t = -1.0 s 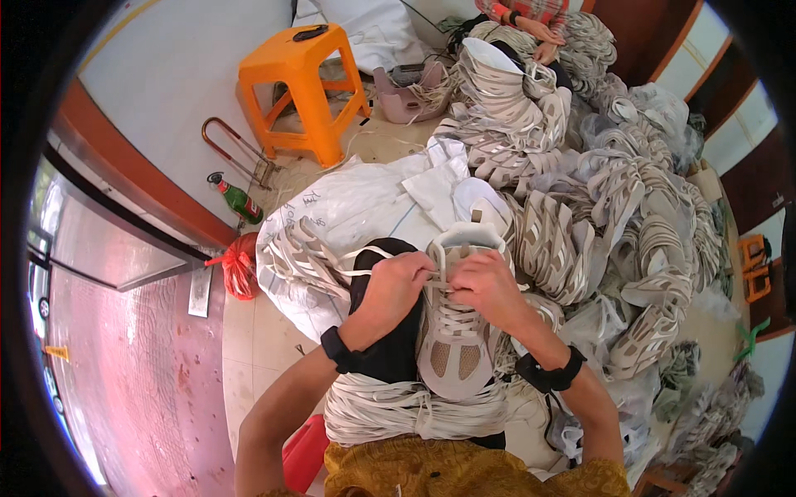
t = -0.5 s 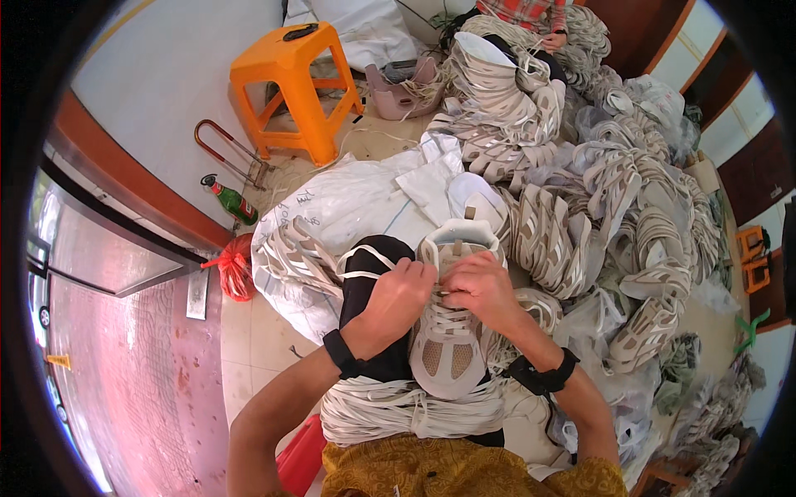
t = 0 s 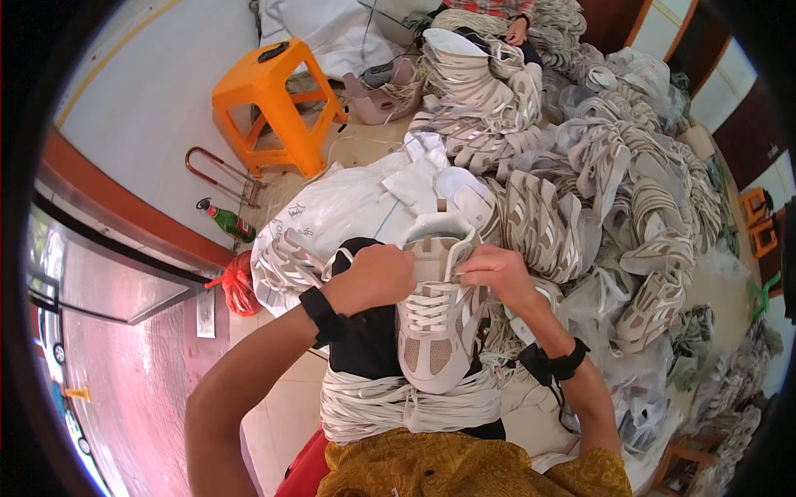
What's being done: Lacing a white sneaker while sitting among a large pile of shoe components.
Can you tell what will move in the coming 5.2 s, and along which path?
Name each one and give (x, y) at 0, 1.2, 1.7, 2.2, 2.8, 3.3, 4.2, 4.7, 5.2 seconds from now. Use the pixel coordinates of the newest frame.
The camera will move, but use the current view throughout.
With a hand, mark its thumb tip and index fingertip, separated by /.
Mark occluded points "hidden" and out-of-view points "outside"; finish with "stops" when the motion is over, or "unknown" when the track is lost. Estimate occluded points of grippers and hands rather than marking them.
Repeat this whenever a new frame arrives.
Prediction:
white shoelace: (433, 292) (436, 291) (432, 292) (430, 286) (430, 269) stops
left hand: (407, 278)/(397, 272) (443, 275)/(446, 274) (441, 277)/(439, 276) (405, 268)/(410, 276) (221, 217)/(226, 212) (372, 240)/(379, 230) (301, 256)/(312, 254) (239, 224)/(248, 216) (313, 220)/(323, 219)
right hand: (468, 280)/(463, 271) (458, 276)/(463, 275) (454, 285)/(454, 267) (436, 296)/(434, 273) (615, 219)/(606, 217) (625, 215)/(619, 210) (623, 221)/(615, 215) (634, 215)/(627, 208) (577, 221)/(569, 211)

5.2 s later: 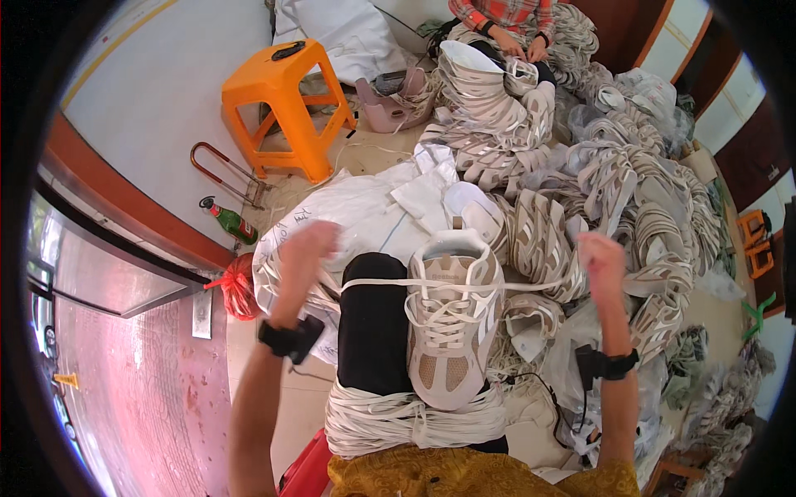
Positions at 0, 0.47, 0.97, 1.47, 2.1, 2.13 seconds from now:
white shoelace: (448, 292) (431, 300) (430, 300) (441, 307) stops
left hand: (327, 233)/(336, 232) (407, 283)/(409, 280) (410, 285)/(414, 280) (415, 294)/(418, 287) (419, 278)/(409, 276) (419, 279)/(411, 277)
right hand: (587, 247)/(580, 237) (437, 309)/(441, 304) (437, 309)/(442, 302) (466, 295)/(465, 292) (475, 293)/(474, 287) (477, 292)/(475, 287)

